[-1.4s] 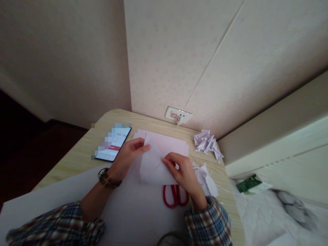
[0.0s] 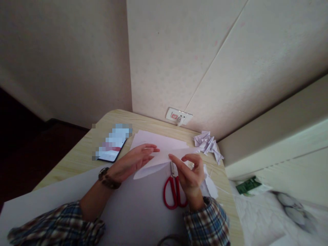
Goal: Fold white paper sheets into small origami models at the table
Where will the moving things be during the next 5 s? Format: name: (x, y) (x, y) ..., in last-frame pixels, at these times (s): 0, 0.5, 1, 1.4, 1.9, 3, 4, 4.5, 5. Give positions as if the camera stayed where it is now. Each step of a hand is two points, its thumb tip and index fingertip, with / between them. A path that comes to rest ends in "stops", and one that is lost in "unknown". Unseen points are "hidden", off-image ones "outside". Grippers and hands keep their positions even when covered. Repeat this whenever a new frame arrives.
folded white paper triangle: (162, 161) (155, 146) (165, 146) (172, 145) (176, 144) (159, 154) (163, 154) (165, 150) (165, 150)
left hand: (154, 148)/(156, 147) (153, 150)/(151, 137) (160, 158)/(160, 152) (161, 164)/(158, 159) (159, 168)/(160, 161) (151, 146)/(149, 144) (144, 141)/(146, 144) (149, 146)/(148, 143) (153, 148)/(153, 145)
right hand: (179, 161)/(168, 155) (178, 153)/(179, 143) (167, 152)/(167, 164) (176, 149)/(176, 162) (180, 148)/(180, 160) (162, 157)/(164, 169) (175, 157)/(167, 150) (178, 153)/(181, 139) (172, 150)/(171, 159)

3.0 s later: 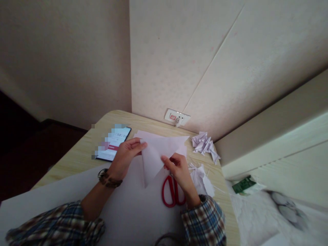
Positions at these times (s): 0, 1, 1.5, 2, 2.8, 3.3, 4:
folded white paper triangle: (158, 153) (163, 153) (164, 149) (164, 149) (161, 152) (161, 149) (156, 152)
left hand: (151, 144)/(149, 144) (144, 140)/(146, 143) (149, 145)/(148, 142) (153, 147)/(152, 144) (158, 155)/(155, 152) stops
right hand: (161, 156)/(163, 167) (174, 155)/(167, 149) (177, 152)/(179, 138) (171, 149)/(169, 158) (170, 150)/(168, 158) (167, 152)/(167, 160) (163, 155)/(161, 156)

